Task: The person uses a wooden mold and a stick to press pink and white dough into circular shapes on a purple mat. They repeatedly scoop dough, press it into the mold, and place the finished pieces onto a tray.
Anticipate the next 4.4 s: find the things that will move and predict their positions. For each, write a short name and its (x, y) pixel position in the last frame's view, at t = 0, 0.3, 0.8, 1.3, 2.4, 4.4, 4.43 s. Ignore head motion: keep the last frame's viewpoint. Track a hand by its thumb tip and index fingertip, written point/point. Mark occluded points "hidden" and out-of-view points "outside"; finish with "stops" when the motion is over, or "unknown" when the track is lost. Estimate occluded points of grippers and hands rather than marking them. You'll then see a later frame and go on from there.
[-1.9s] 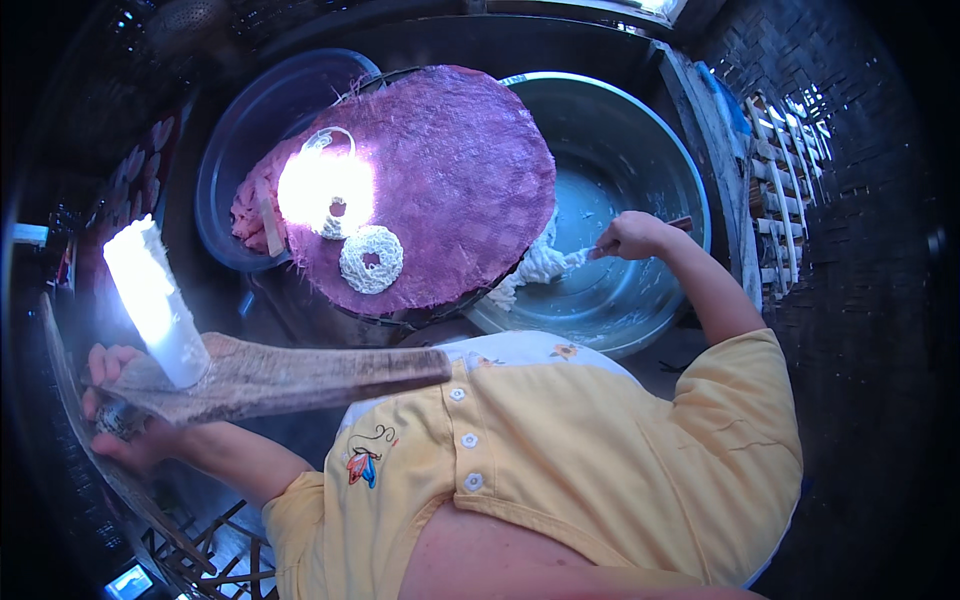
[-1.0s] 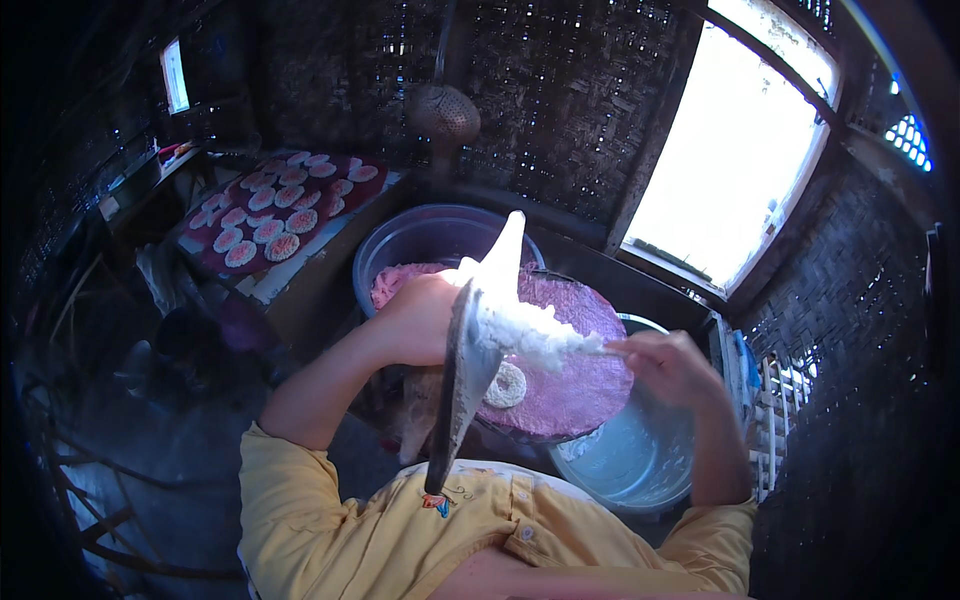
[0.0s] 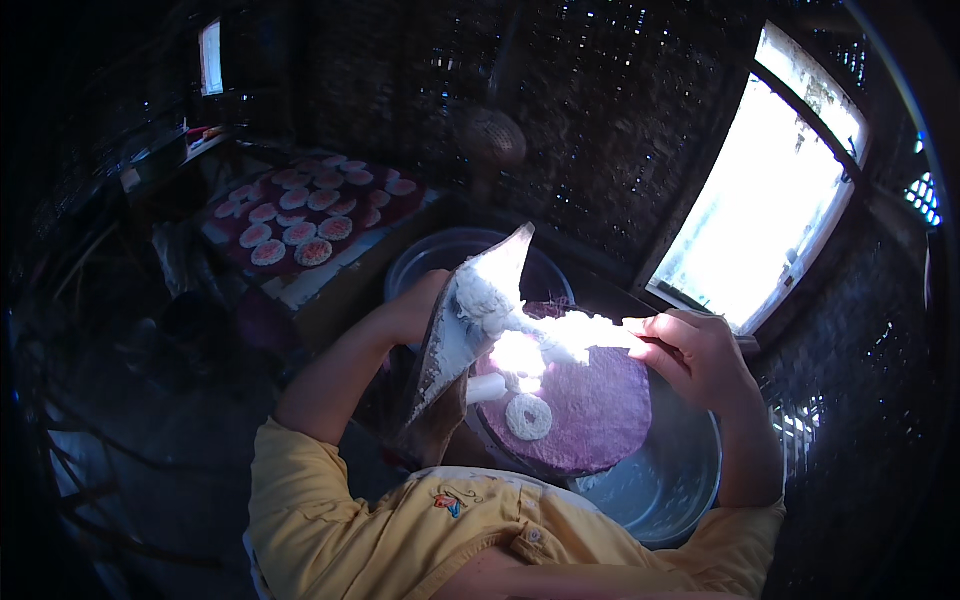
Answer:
wooden dough press with metal barrel: (470, 315) (486, 329) (493, 326) (444, 305) (468, 319) (444, 300) (445, 303)
wooden plunger with white peg: (444, 411) (439, 411) (453, 400) (438, 403) (435, 418) (470, 401) (470, 403)
wooden spatula coated in white dough: (618, 333) (628, 305) (636, 310) (631, 291) (639, 313) (562, 355) (573, 339)
left hand: (480, 341)/(496, 303) (497, 343)/(497, 301) (499, 347)/(495, 298) (465, 326)/(474, 285) (484, 329)/(483, 292) (473, 308)/(479, 274) (474, 311)/(480, 275)
right hand: (637, 352)/(640, 335) (638, 308)/(653, 319) (573, 312)/(582, 310) (632, 304)/(642, 287) (608, 318)/(605, 306) (563, 362)/(576, 351) (571, 355)/(584, 345)

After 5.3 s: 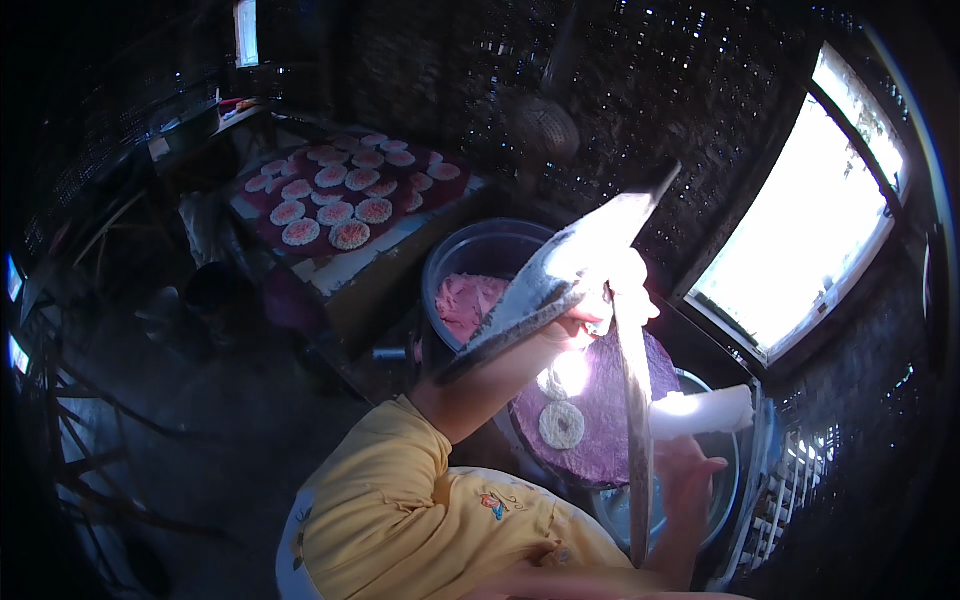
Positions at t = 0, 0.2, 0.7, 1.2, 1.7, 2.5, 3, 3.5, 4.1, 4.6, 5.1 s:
wooden dough press with metal barrel: (567, 273) (587, 314) (562, 300) (593, 300) (607, 307) (595, 314) (577, 319) (602, 266) (432, 284) (394, 311) (404, 343)
wooden plunger with white peg: (642, 412) (644, 420) (649, 302) (645, 295) (664, 293) (625, 309) (609, 314) (633, 271) (396, 259) (347, 277) (353, 305)
thin ring mold: (566, 339) (566, 339) (566, 339) (566, 339) (566, 339) (566, 339) (566, 339) (566, 339) (568, 346) (612, 383) (599, 440)
left hand: (610, 320)/(633, 276) (628, 347)/(648, 280) (568, 356)/(586, 326) (584, 330)/(602, 313) (621, 232)/(654, 174) (577, 218)/(595, 220) (565, 219)/(579, 226) (604, 287)/(610, 270) (457, 295)/(446, 281) (420, 324)/(409, 304) (429, 366)/(425, 330)
right hand: (717, 453)/(683, 415) (704, 428)/(632, 411) (599, 386)/(657, 298) (633, 372)/(632, 325) (697, 395)/(629, 360) (640, 357)/(620, 365) (619, 371)/(602, 369) (637, 296)/(607, 295) (592, 357)/(596, 365) (639, 393)/(643, 394) (626, 445)/(632, 447)

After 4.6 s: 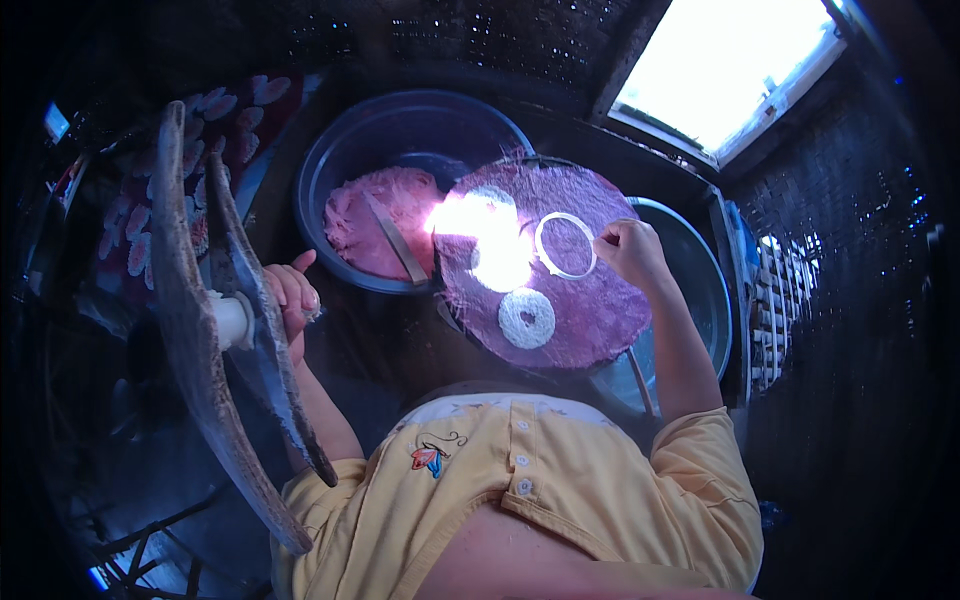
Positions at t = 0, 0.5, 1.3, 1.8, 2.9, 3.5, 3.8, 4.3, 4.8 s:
wooden dough press with metal barrel: (267, 322) (295, 371) (337, 329) (397, 300) (378, 251) (384, 277) (384, 288) (576, 241) (567, 269)
wooden plunger with white peg: (195, 327) (210, 384) (248, 341) (312, 307) (309, 209) (310, 262) (314, 280) (636, 224) (600, 236)
thin ring mold: (566, 244) (574, 311) (534, 291) stops
round purple mat: (543, 262) (543, 262) (536, 257) (547, 251) (585, 257) (555, 249) stops
left hand: (302, 322)/(280, 297) (339, 378)/(310, 329) (378, 340)/(353, 290) (449, 301)/(438, 247) (384, 228)/(403, 184) (404, 178)/(402, 141) (395, 240)/(390, 195) (557, 259)/(561, 235) (451, 131)/(512, 110)
right hand: (599, 245)/(604, 243) (605, 305)/(611, 303) (634, 284)/(629, 283) (642, 306)/(638, 305) (625, 410)/(645, 408) (648, 304)/(654, 293) (626, 316)/(624, 311) (668, 294)/(583, 303) (657, 256)/(606, 305)

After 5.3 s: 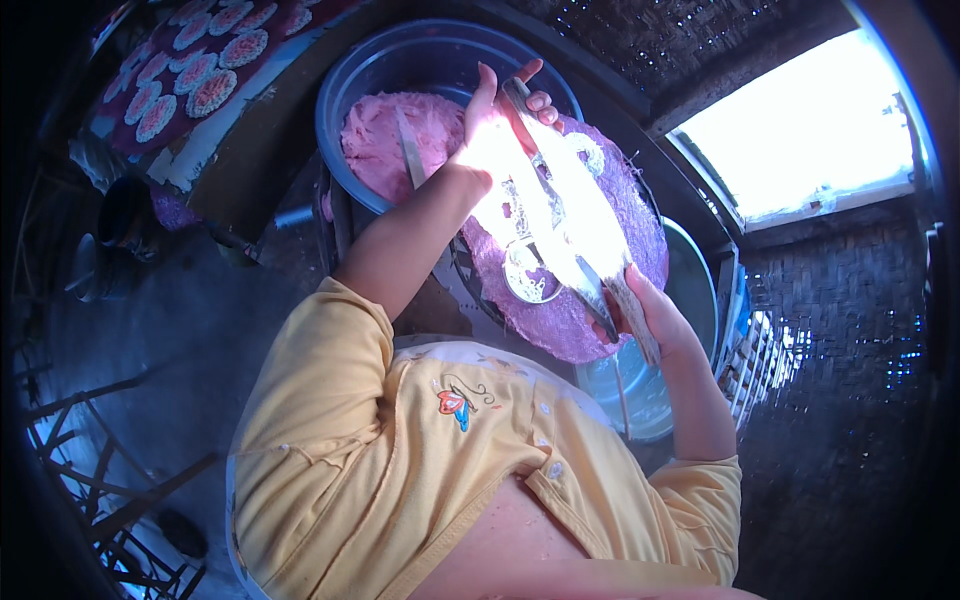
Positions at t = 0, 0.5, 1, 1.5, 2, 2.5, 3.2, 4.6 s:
wooden dough press with metal barrel: (552, 240) (558, 249) (594, 196) (418, 220) (360, 201) (381, 204) (511, 168) (586, 189)
wooden plunger with white peg: (591, 225) (597, 249) (632, 193) (369, 174) (304, 176) (321, 174) (561, 161) (613, 191)
thin ring mold: (534, 270) (534, 270) (534, 270) (526, 268) (528, 266) (569, 224) stops
left hand: (474, 66)/(544, 64) (503, 110)/(557, 111) (523, 91)/(560, 82) (414, 167)/(433, 128) (367, 165)/(389, 116) (399, 121)/(418, 75) (514, 153)/(525, 122) (538, 43)/(596, 65)
right hand: (630, 264)/(590, 292) (639, 295)/(616, 337) (654, 254)/(616, 271) (567, 270)/(573, 276) (564, 271)/(568, 274) (602, 235)/(605, 236) (579, 253)/(543, 252) (639, 232)/(620, 256)

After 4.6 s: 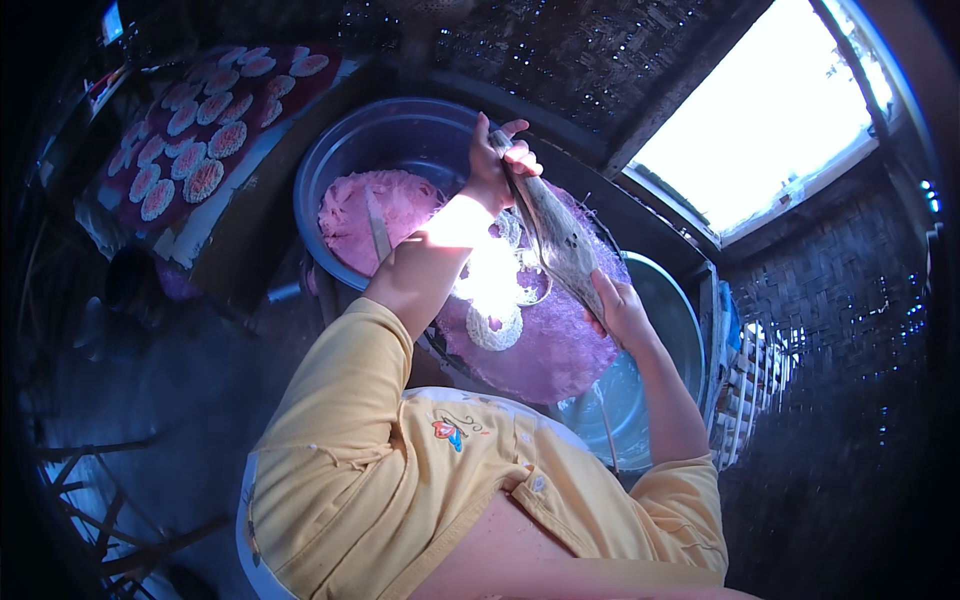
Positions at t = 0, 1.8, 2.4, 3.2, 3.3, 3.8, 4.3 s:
wooden dough press with metal barrel: (537, 240) (584, 350) (556, 320) (132, 301) (125, 311) (101, 378) (104, 409)
wooden plunger with white peg: (562, 237) (663, 284) (766, 405) (240, 174) (218, 162) (148, 229) (293, 361)
wooden spatula coated in white dough: (607, 429) (607, 429) (607, 429) (620, 389) (639, 368) (610, 363) (623, 392)
left hand: (476, 111)/(529, 121) (585, 349)/(597, 318) (568, 326)/(579, 286) (91, 310)/(123, 262) (82, 323)/(113, 280) (66, 391)/(85, 334) (100, 440)/(109, 381)
right hand: (594, 271)/(583, 297) (644, 332)/(688, 279) (813, 431)/(824, 429) (616, 395)/(611, 396) (627, 368)/(623, 366) (596, 368)/(587, 363) (602, 395)/(600, 392)

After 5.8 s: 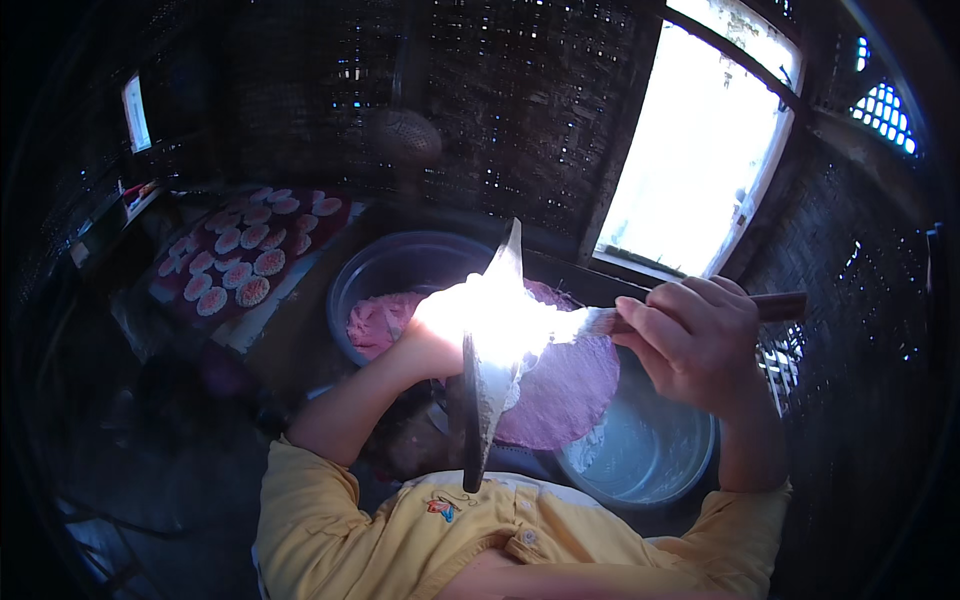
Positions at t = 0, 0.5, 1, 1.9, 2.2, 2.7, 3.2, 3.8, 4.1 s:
wooden dough press with metal barrel: (492, 342) (470, 324) (453, 327) (491, 362) (440, 331) (497, 348) (517, 305) (542, 302) (572, 323)
wooden plunger with white peg: (456, 420) (455, 421) (459, 416) (459, 444) (439, 425) (454, 425) (530, 399) (564, 394) (582, 399)
wooden spatula coated in white dough: (645, 316) (629, 307) (629, 321) (640, 369) (638, 336) (644, 317) (642, 269) (646, 348) (662, 315)
left hand: (509, 338)/(508, 310) (487, 339)/(494, 308) (477, 346)/(487, 316) (508, 381)/(523, 347) (470, 350)/(479, 318) (515, 357)/(520, 321) (520, 293)/(531, 271) (534, 276)/(553, 271) (559, 301)/(572, 289)
right hand: (625, 334)/(635, 308) (634, 320)/(650, 297) (637, 331)/(642, 309) (569, 368)/(574, 355) (644, 352)/(653, 324) (582, 346)/(589, 327) (651, 311)/(657, 293) (630, 357)/(648, 345) (653, 326)/(669, 314)

